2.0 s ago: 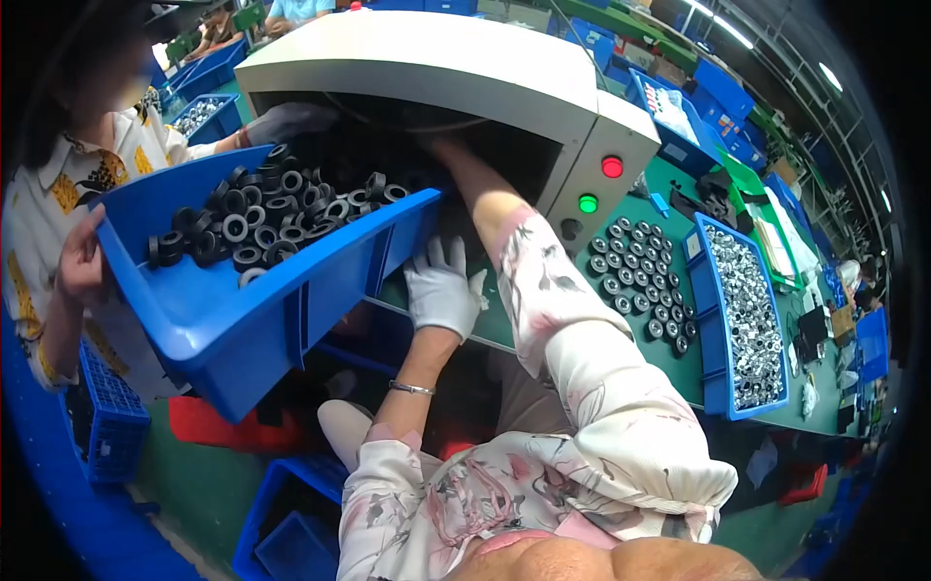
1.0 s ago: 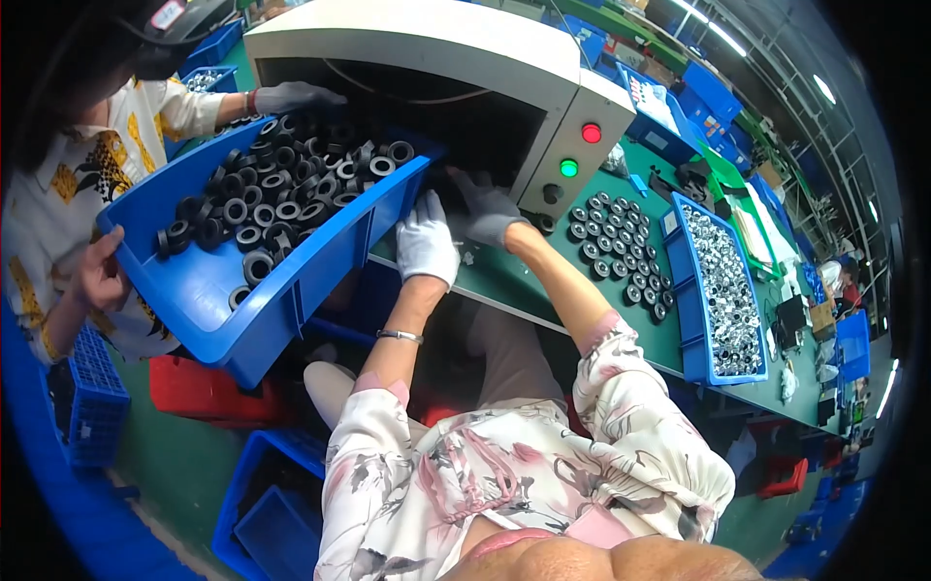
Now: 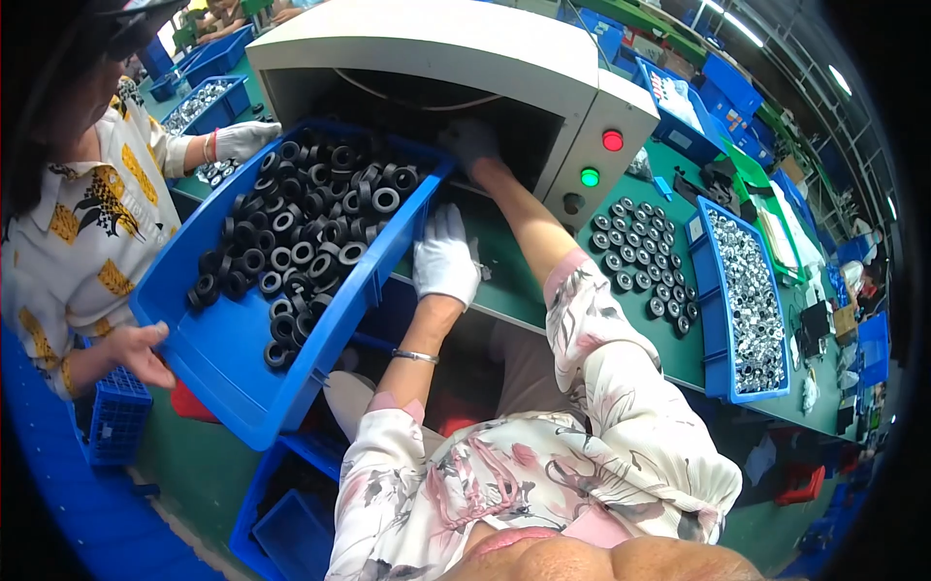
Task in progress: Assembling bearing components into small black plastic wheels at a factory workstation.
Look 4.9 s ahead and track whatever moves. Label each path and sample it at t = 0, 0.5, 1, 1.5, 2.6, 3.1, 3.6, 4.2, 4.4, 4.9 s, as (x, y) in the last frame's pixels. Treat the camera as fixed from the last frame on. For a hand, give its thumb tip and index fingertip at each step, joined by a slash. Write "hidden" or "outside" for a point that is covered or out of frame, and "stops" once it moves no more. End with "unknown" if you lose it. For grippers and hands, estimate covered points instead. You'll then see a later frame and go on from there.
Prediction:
left hand: (472, 239)/(450, 205) (482, 241)/(459, 207) (481, 244)/(456, 214) (430, 218)/(383, 171) (413, 188)/(387, 153) (420, 196)/(385, 163) (396, 190)/(385, 160) (426, 197)/(405, 161) (424, 199)/(407, 176) (429, 215)/(414, 187)
right hand: (436, 134)/(445, 134) (440, 82)/(447, 72) (384, 162)/(375, 141) (413, 84)/(418, 74) (422, 198)/(427, 170) (363, 146)/(373, 159) (312, 194)/(323, 198) (435, 212)/(433, 179) (435, 211)/(426, 175) (442, 208)/(425, 174)

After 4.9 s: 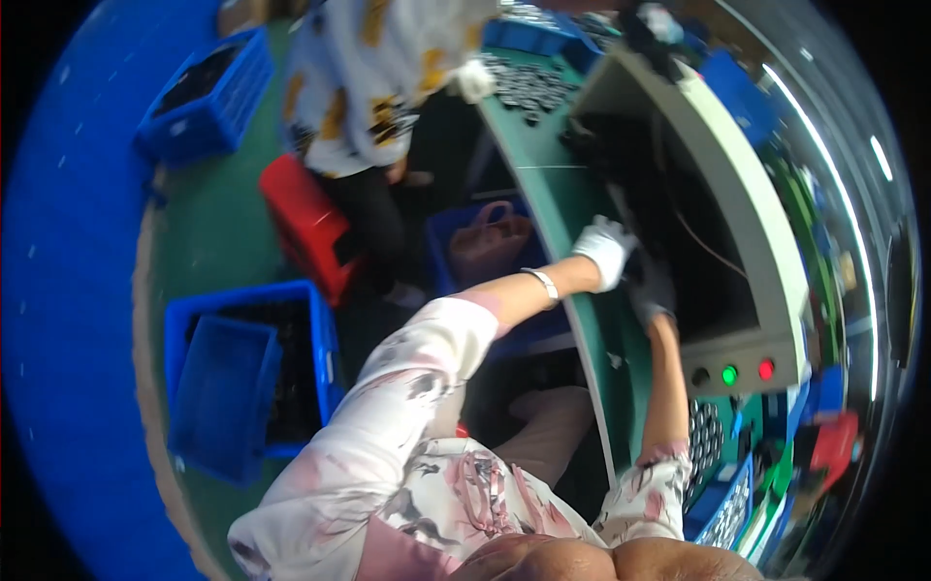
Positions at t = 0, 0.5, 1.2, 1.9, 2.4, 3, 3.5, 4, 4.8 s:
empty blue plastic tray: (224, 397) (224, 397) (224, 397) (224, 397) (224, 397) (224, 397) (224, 397) (224, 397) (263, 454)
handful of black rubber tires: hidden (625, 250) (614, 248) (623, 231) (644, 255) (635, 225) (499, 256) hidden hidden
left hand: (615, 269)/(625, 241) (610, 259)/(624, 228) (610, 259)/(621, 226) (635, 242)/(623, 214) (653, 266)/(650, 247) (639, 214)/(641, 193) (500, 246)/(507, 232) (333, 373)/(303, 368) (266, 427)/(275, 416)
right hand: (624, 275)/(637, 241) (637, 270)/(648, 249) (652, 195)/(650, 180) (641, 235)/(628, 232) (620, 257)/(619, 246) (708, 196)/(706, 175) (672, 221)/(668, 209) (563, 320)/(553, 317) (525, 391)/(517, 390)

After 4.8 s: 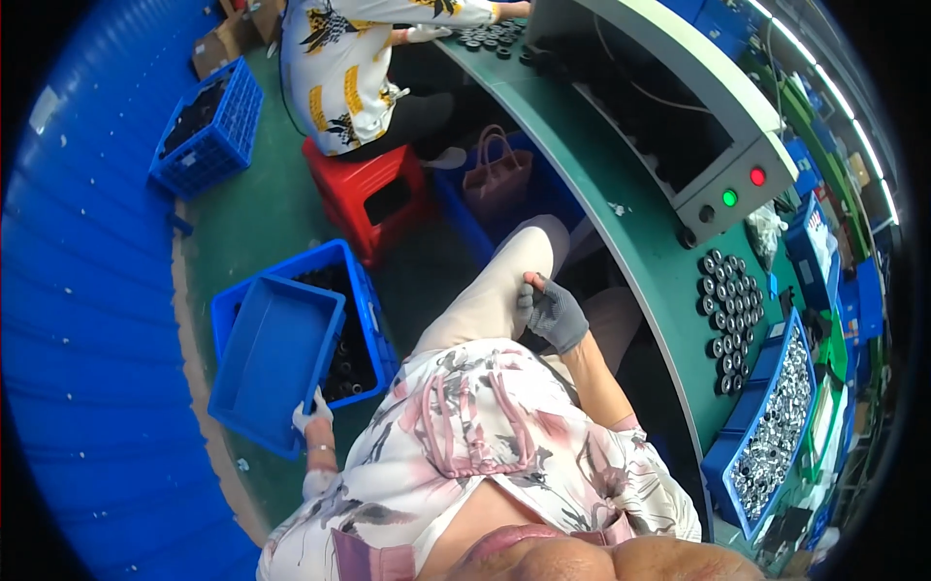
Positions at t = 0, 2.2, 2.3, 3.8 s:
empty blue plastic tray: (276, 363) (480, 202) (480, 203) (487, 189)
left hand: (297, 394)/(306, 384) (393, 259)/(387, 266) (395, 261)/(389, 268) (391, 257)/(393, 257)
right hand: (538, 278)/(530, 277) (552, 337)/(550, 335) stops

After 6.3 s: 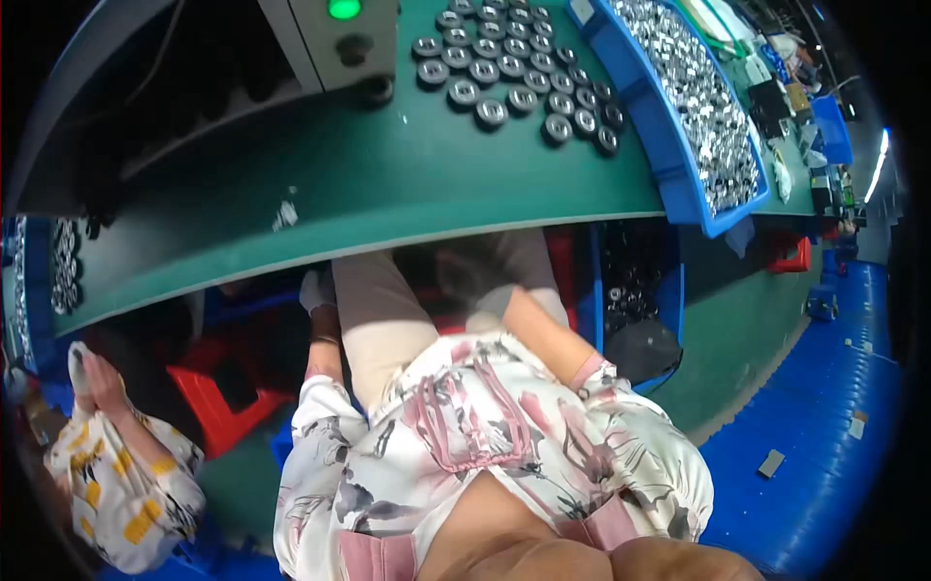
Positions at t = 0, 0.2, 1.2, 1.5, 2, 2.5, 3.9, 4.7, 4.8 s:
black wheel with metal hub: hidden hidden hidden hidden hidden hidden (528, 17) (478, 125) (476, 125)
red plastic stool: (454, 322) (438, 327) hidden hidden hidden (561, 294) stops
left hand: (305, 279)/(308, 274) (326, 300)/(326, 297) (343, 355)/(341, 351) (361, 351)/(360, 349) (376, 370)/(381, 370) (340, 356)/(342, 353) (490, 40)/(507, 53) (445, 99)/(482, 108) (442, 104)/(482, 116)
right hand: (446, 266)/(436, 263) (530, 235)/(529, 214) (534, 233)/(527, 227) (546, 219)/(544, 211) (542, 204)/(538, 200) (499, 270)/(494, 269) (526, 32)/(531, 3) (469, 150)/(473, 97) (472, 151)/(474, 100)

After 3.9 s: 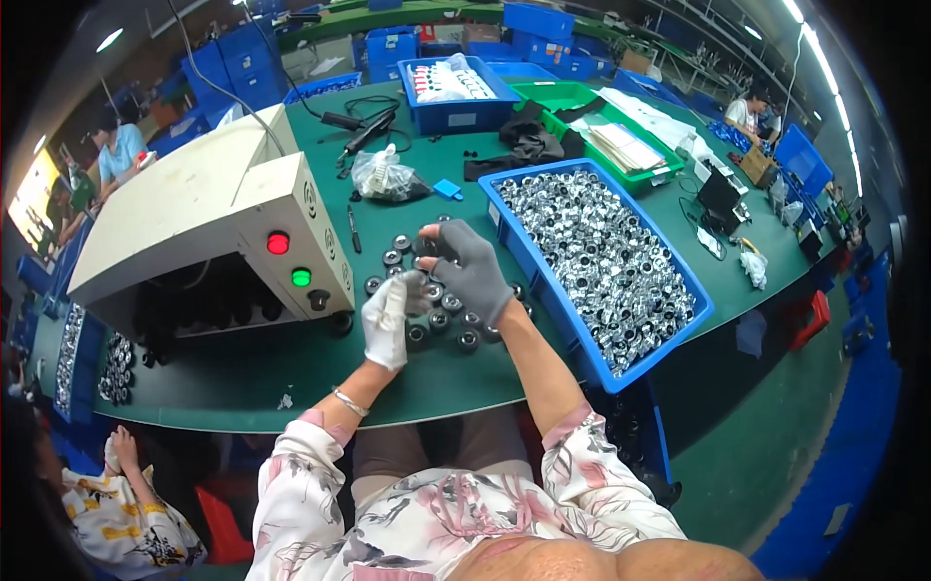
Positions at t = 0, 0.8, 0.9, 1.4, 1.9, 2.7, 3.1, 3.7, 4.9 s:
black wheel with metal hub: (428, 248) (389, 350) (388, 349) (410, 374) (459, 393) (502, 442) (494, 440) (488, 454) hidden
left hand: (400, 277)/(424, 279) (364, 335)/(399, 333) (364, 338)/(399, 339) (386, 363)/(418, 363) (475, 404)/(464, 379) (484, 432)/(501, 428) (499, 448)/(497, 421) (489, 466)/(497, 418) (472, 340)/(479, 319)
right hand: (427, 262)/(429, 235) (385, 367)/(378, 334) (387, 368)/(379, 336) (408, 392)/(403, 359) (473, 414)/(466, 382) (509, 448)/(504, 428) (511, 439)/(505, 433) (499, 454)/(496, 454) (436, 215)/(434, 211)

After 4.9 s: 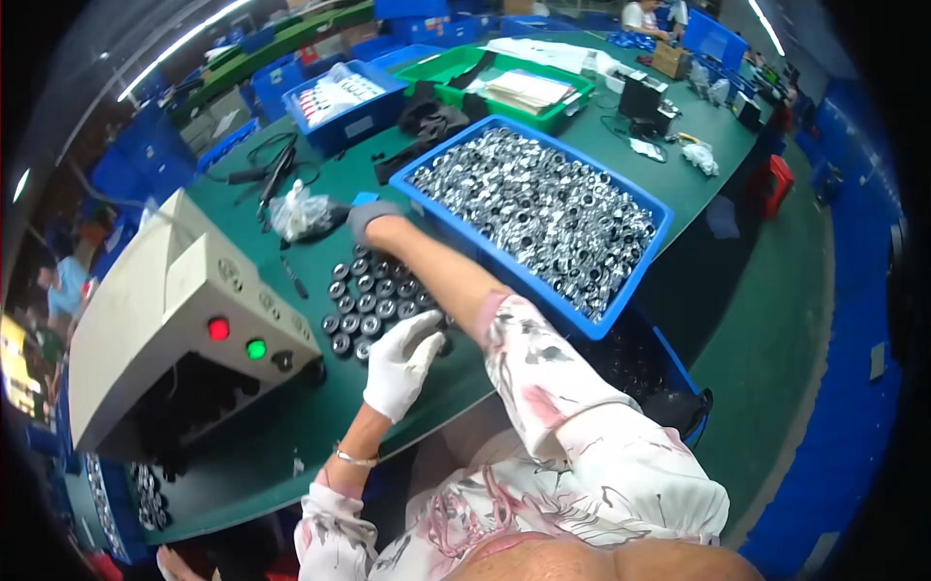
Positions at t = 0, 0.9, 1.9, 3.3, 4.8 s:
black wheel with metal hub: hidden (367, 243) (432, 372) (457, 377) (466, 378)
left hand: (441, 339)/(441, 316) (427, 318)/(430, 303) (405, 366)/(434, 347) (483, 385)/(458, 364) (443, 366)/(471, 362)
right hand: (366, 227)/(363, 224) (369, 234)/(366, 221) (441, 384)/(425, 358) (455, 394)/(454, 357) (462, 394)/(461, 361)

